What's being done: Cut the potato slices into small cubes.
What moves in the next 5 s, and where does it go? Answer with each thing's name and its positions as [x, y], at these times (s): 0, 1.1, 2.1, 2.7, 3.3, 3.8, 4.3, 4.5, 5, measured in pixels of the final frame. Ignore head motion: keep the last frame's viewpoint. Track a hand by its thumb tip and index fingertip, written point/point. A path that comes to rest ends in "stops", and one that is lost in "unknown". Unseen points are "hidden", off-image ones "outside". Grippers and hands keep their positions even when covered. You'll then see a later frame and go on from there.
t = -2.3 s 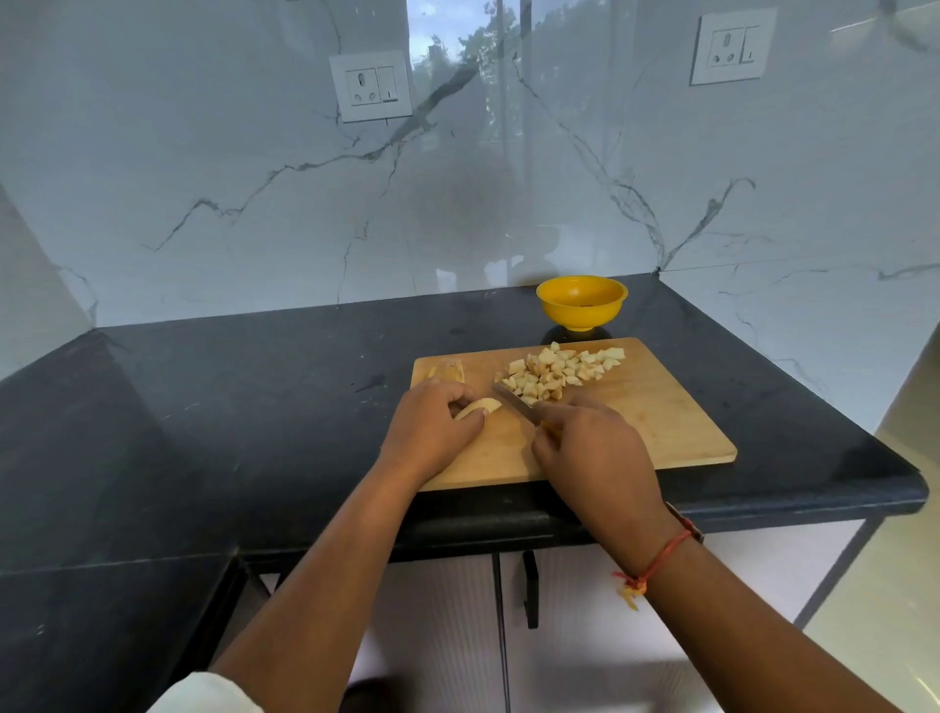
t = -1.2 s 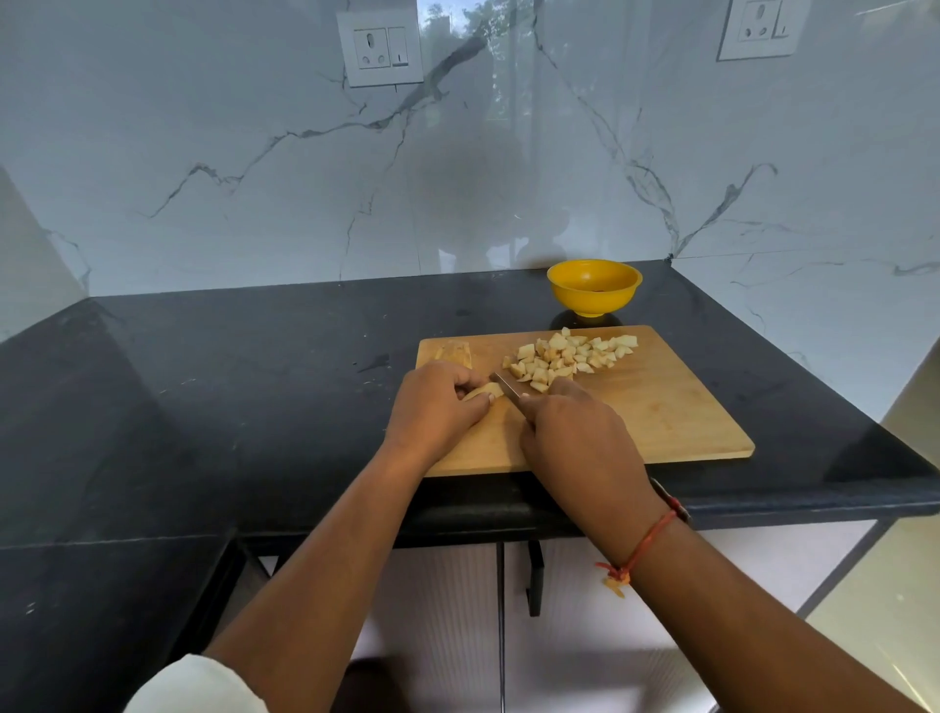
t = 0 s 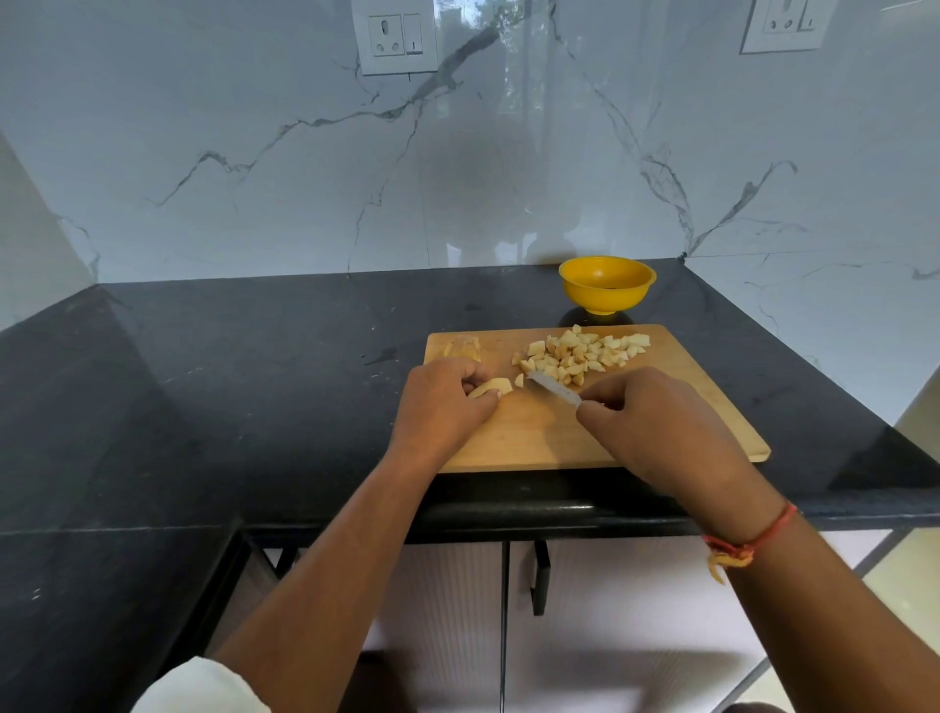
small knife with yellow handle: [571, 397] [535, 390] [515, 388] [525, 412] [542, 432] [556, 400] [559, 401] [557, 400] [552, 407]
left hand: [500, 385]/[492, 367] [500, 406]/[488, 377] [498, 397]/[495, 388] [499, 397]/[493, 389] [498, 398]/[495, 389] [527, 395]/[493, 369] [503, 390]/[496, 373] [504, 379]/[496, 376] [485, 387]/[492, 361]
right hand: [575, 394]/[566, 387] [538, 386]/[530, 378] [516, 383]/[523, 386] [533, 413]/[532, 416] [550, 439]/[533, 424] [559, 407]/[556, 373] [557, 410]/[559, 376] [556, 412]/[556, 378] [555, 412]/[545, 391]

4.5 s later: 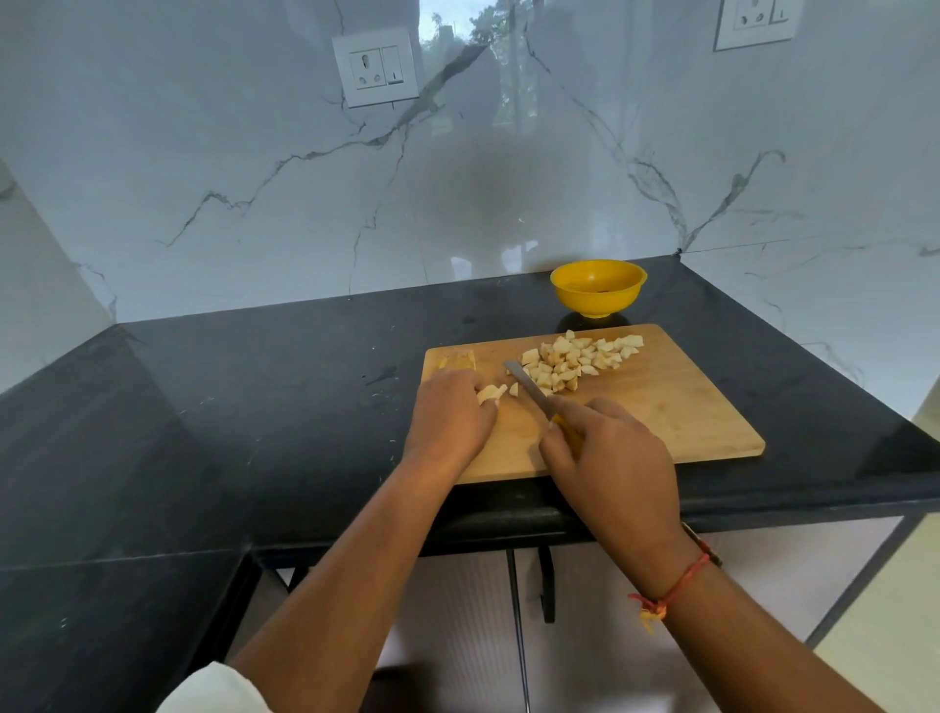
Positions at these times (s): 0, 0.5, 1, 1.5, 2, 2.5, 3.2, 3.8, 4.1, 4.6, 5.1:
small knife with yellow handle: [548, 407] [543, 415] [536, 420] [523, 414] [507, 410] [523, 409] [507, 413] [513, 419] [520, 416] [497, 413] [504, 418]
pale potato slice: [491, 393] [483, 399] [485, 398] [483, 398] [482, 398] [480, 399] [478, 400] stops
left hand: [498, 389]/[491, 387] [479, 398]/[486, 373] [487, 395]/[485, 378] [487, 395]/[479, 380] [487, 394]/[479, 380] [487, 395]/[479, 382] [484, 395]/[476, 382] [486, 395]/[477, 385] [479, 399]/[475, 383] stops
right hand: [547, 419]/[546, 386] [545, 419]/[536, 399] [536, 420]/[525, 405] [522, 416]/[513, 386] [504, 418]/[500, 404] [534, 433]/[523, 394] [506, 417]/[500, 411] [525, 443]/[512, 402] [524, 423]/[512, 399] [498, 420]/[493, 413] [525, 436]/[507, 399]

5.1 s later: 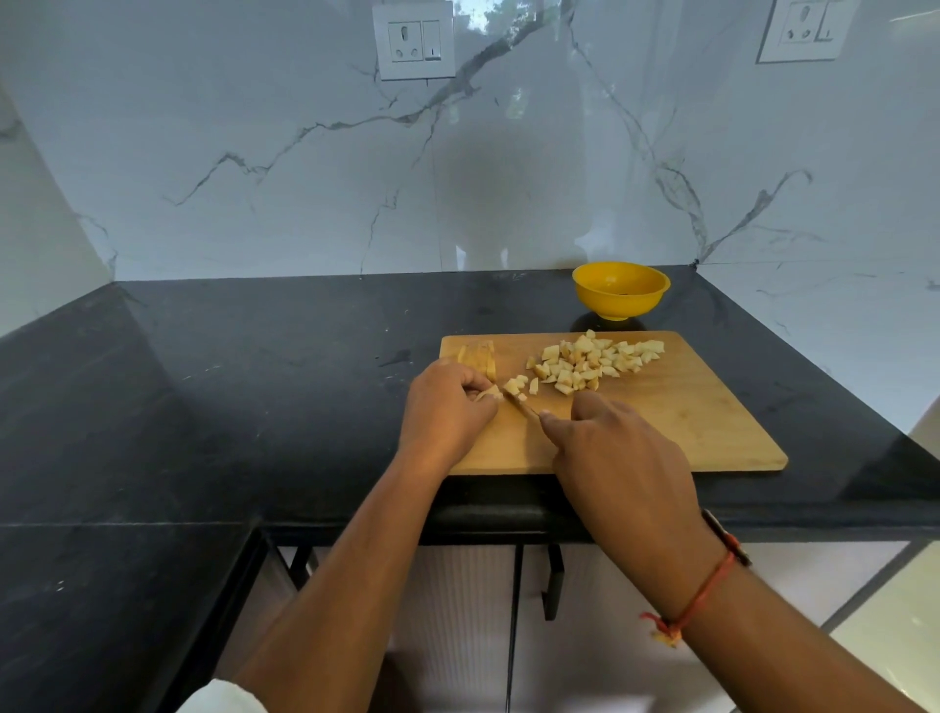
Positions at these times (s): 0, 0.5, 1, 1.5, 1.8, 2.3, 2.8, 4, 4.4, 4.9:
small knife with yellow handle: [529, 412] [528, 413] [535, 414] [526, 415] [513, 407] [541, 407] [523, 417] [565, 401] [577, 389] [553, 393]
left hand: [498, 390]/[493, 379] [501, 397]/[493, 379] [490, 396]/[490, 379] [490, 393]/[487, 383] [490, 393]/[488, 386] [494, 394]/[490, 387] [484, 392]/[485, 386] [514, 391]/[500, 382] [552, 383]/[537, 393] [443, 358]/[448, 343]
right hand: [551, 432]/[533, 393] [536, 422]/[525, 401] [539, 423]/[526, 388] [528, 424]/[517, 388] [515, 423]/[507, 397] [554, 433]/[535, 387] [528, 426]/[513, 393] [573, 407]/[561, 375] [580, 400]/[578, 374] [556, 399]/[549, 382]

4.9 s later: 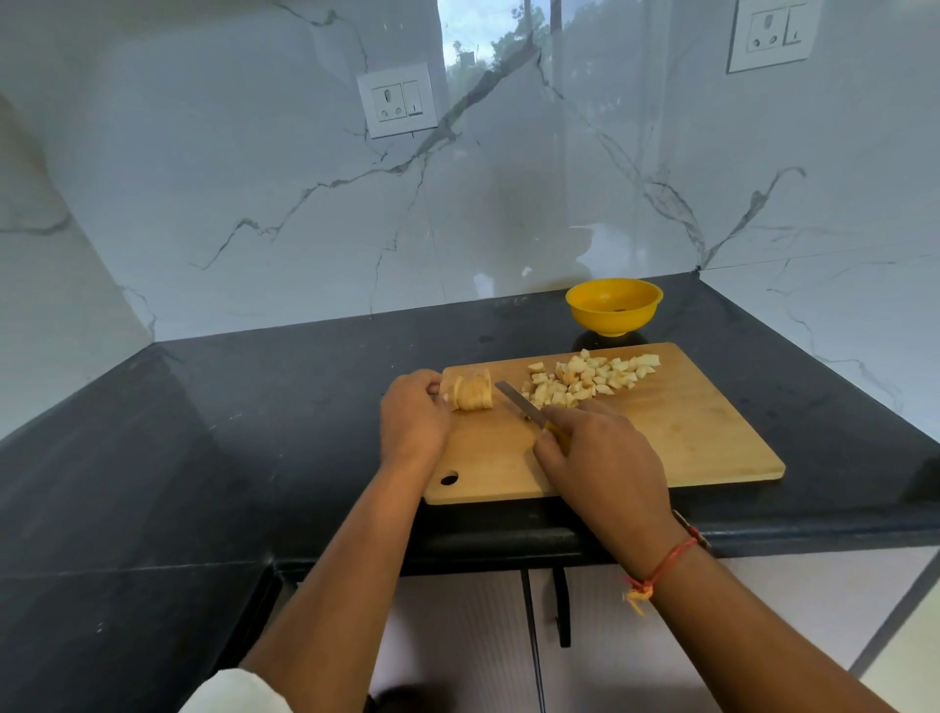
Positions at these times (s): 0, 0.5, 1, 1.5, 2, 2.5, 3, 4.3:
pale potato slice: [444, 390] [453, 389] [452, 389] [465, 390] [500, 428] [495, 420] stops
left hand: [437, 391]/[442, 376] [462, 394]/[457, 384] [445, 389]/[453, 396] [449, 398]/[450, 389] [498, 433]/[494, 407] [494, 428]/[494, 401] [503, 411]/[500, 412] [495, 416]/[494, 401]
right hand: [541, 423]/[535, 407] [543, 430]/[545, 414] [543, 430]/[542, 418] [547, 429]/[547, 418] [547, 428]/[549, 412] [542, 429]/[544, 414] [547, 444]/[540, 421] [549, 437]/[538, 422]

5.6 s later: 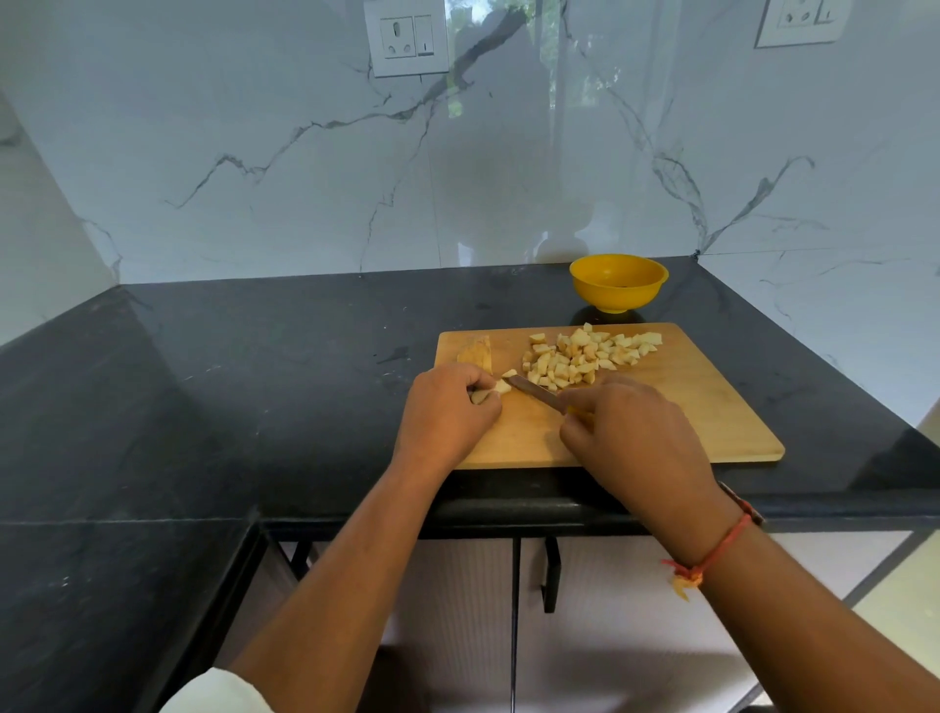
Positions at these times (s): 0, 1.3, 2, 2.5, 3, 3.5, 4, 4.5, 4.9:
small knife with yellow handle: [554, 400] [531, 408] [533, 407] [525, 405] [543, 399] [521, 402] [522, 407] [535, 406] [517, 406]
right hand: [563, 402]/[549, 380] [544, 425]/[532, 400] [536, 407]/[524, 385] [531, 422]/[520, 404] [546, 397]/[536, 369] [521, 401]/[509, 382] [535, 423]/[522, 407] [540, 408]/[528, 374] [521, 407]/[508, 395]

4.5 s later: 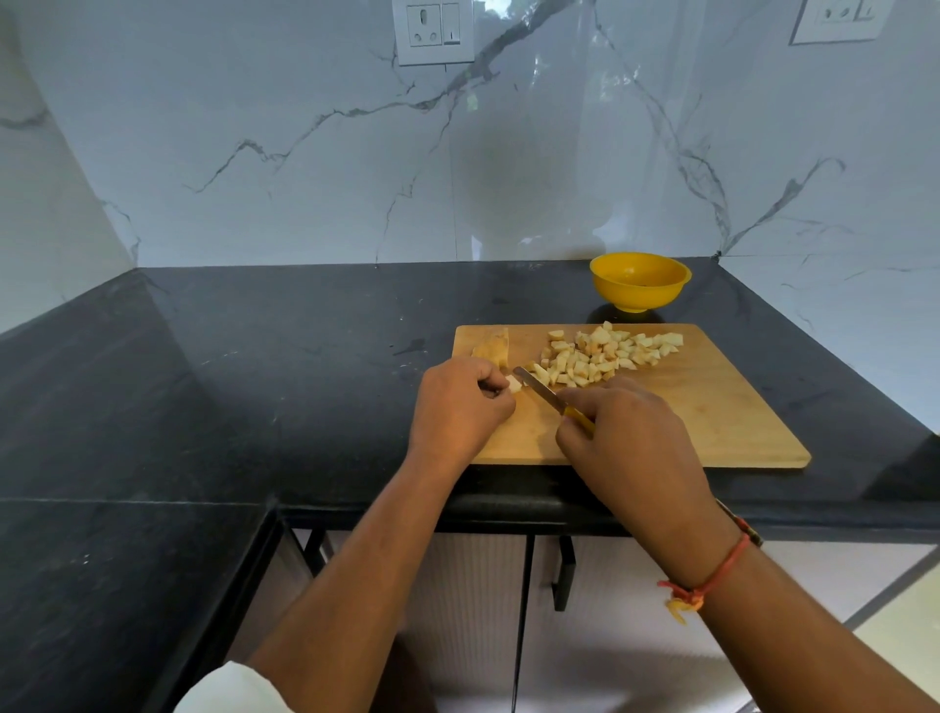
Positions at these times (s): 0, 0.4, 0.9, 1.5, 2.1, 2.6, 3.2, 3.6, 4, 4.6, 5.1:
small knife with yellow handle: [557, 403] [538, 402] [550, 402] [538, 407] [533, 408] [554, 401] [531, 402] [536, 407] [577, 391] [581, 372] [565, 379]
left hand: [511, 387]/[513, 380] [506, 388]/[512, 385] [509, 384]/[512, 381] [508, 384]/[492, 363] [502, 381]/[488, 364] [494, 378]/[488, 358] [499, 382]/[491, 363] [496, 377]/[488, 361] [528, 385]/[515, 366] [565, 367]/[552, 372] [487, 361]/[468, 330]
right hand: [561, 406]/[549, 371] [542, 403]/[529, 391] [563, 415]/[547, 393] [546, 412]/[532, 397] [540, 415]/[525, 380] [562, 402]/[550, 382] [535, 406]/[523, 386] [547, 418]/[532, 397] [585, 392]/[576, 364] [588, 372]/[587, 358] [568, 383]/[567, 372]

